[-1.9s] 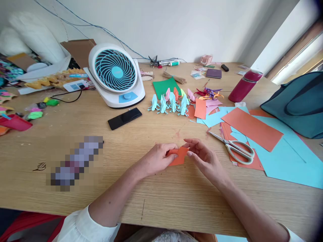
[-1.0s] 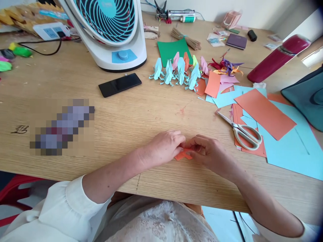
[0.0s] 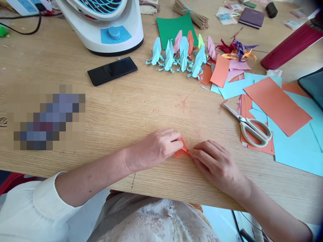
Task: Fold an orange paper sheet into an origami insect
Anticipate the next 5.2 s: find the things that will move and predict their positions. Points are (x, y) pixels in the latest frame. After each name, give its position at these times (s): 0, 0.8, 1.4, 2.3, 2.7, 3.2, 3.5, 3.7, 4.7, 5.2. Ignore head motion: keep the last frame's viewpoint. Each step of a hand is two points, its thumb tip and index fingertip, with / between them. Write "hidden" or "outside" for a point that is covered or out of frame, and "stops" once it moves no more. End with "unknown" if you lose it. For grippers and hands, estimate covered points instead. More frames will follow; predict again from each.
folded orange paper: (182, 149) (181, 146) (182, 145) (178, 143) (179, 144) (180, 144) (180, 144) (181, 145) (185, 150) (184, 151)
left hand: (179, 147)/(176, 151) (173, 154)/(182, 153) (172, 157)/(183, 156) (172, 158)/(182, 152) (170, 156)/(181, 150) (172, 160)/(182, 152) (171, 160)/(182, 153) (176, 157)/(181, 155) (184, 148)/(180, 151) (182, 147)/(179, 149)
right hand: (196, 156)/(189, 156) (210, 168)/(194, 162) (207, 164)/(194, 157) (198, 164)/(188, 157) (200, 167)/(190, 161) (202, 164)/(191, 158) (196, 160)/(191, 156) (194, 157)/(189, 154) (191, 154)/(187, 154) (191, 151)/(192, 156)

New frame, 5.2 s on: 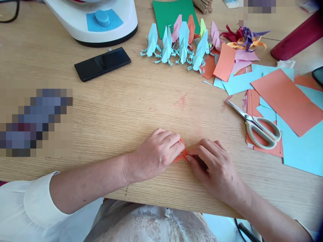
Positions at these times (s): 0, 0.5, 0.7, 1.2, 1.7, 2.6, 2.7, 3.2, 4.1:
folded orange paper: (183, 154) (183, 154) (184, 154) (186, 155) (186, 155) (186, 155) (186, 156) (188, 159) (187, 157)
left hand: (181, 150)/(177, 152) (181, 149)/(178, 151) (182, 150)/(180, 151) (182, 149)/(180, 150) (182, 148)/(181, 150) (185, 149)/(182, 150) (183, 151)/(183, 152) stops
right hand: (191, 155)/(191, 160) (191, 155)/(193, 160) (192, 155)/(193, 161) (193, 155)/(194, 160) (195, 155)/(191, 158) (196, 165)/(189, 157) (196, 158)/(192, 158) (195, 161)/(193, 161) (201, 173)/(188, 161)

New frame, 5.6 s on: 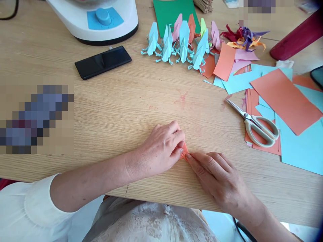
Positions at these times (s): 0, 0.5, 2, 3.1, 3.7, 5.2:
folded orange paper: (184, 151) (184, 153) (181, 155) (183, 155) (182, 137) (186, 136)
left hand: (180, 145)/(181, 148) (175, 146)/(182, 149) (182, 152)/(178, 152) (181, 150)/(181, 147) (181, 134)/(180, 137) (186, 116)/(173, 133)
right hand: (200, 172)/(185, 157) (207, 173)/(193, 160) (193, 155)/(187, 154) (192, 151)/(188, 155) (210, 136)/(207, 125) (182, 132)/(190, 140)

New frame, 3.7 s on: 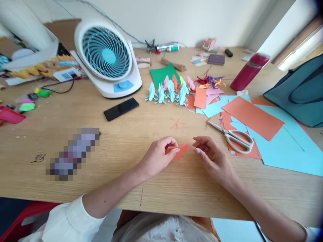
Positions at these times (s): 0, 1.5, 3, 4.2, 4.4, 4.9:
folded orange paper: (178, 151) (180, 150) (183, 148) (182, 161) stops
left hand: (177, 150)/(177, 152) (177, 136)/(171, 149) (178, 147)/(182, 149) (176, 164)/(178, 165) (176, 162)/(176, 166) (175, 161)/(175, 164)
right hand: (196, 148)/(193, 140) (177, 147)/(184, 153) (186, 145)/(183, 149) (186, 162)/(186, 168) (184, 162)/(185, 167) (184, 162)/(183, 165)

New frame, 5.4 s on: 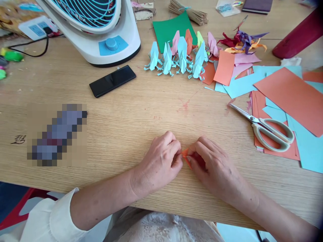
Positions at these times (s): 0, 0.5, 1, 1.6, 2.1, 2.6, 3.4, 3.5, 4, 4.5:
folded orange paper: (186, 155) (185, 155) (184, 155) (192, 157) (191, 156) (191, 157) (191, 157) (191, 157) (203, 154) (204, 142)
left hand: (178, 153)/(179, 158) (177, 153)/(178, 158) (174, 167)/(182, 160) (174, 166)/(183, 160) (174, 166)/(183, 159) (174, 167)/(184, 158) (184, 155)/(181, 159) (183, 154)/(181, 156) (189, 149)/(189, 150) (203, 128)/(199, 118)
right hand: (190, 156)/(191, 162) (191, 154)/(191, 161) (191, 154)/(191, 161) (206, 157)/(196, 160) (208, 171)/(191, 167) (214, 173)/(194, 166) (199, 161)/(193, 162) (197, 159)/(192, 161) (199, 154)/(196, 151) (201, 136)/(201, 147)

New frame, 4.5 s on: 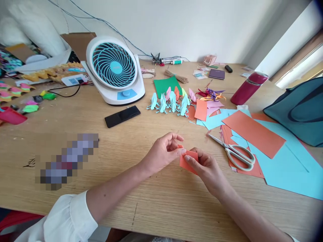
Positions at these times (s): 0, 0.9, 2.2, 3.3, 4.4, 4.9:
folded orange paper: (188, 161) (183, 167) (181, 169) (183, 164) (182, 167) (181, 167)
left hand: (186, 151)/(184, 144) (186, 148)/(180, 159) (190, 160)/(183, 164) (188, 155)/(184, 156) (185, 154)/(181, 157) (182, 147)/(183, 157)
right hand: (185, 156)/(187, 165) (181, 159)/(185, 168) (188, 155)/(185, 154) (186, 157)/(190, 161) (178, 160)/(184, 167) (180, 158)/(185, 165)

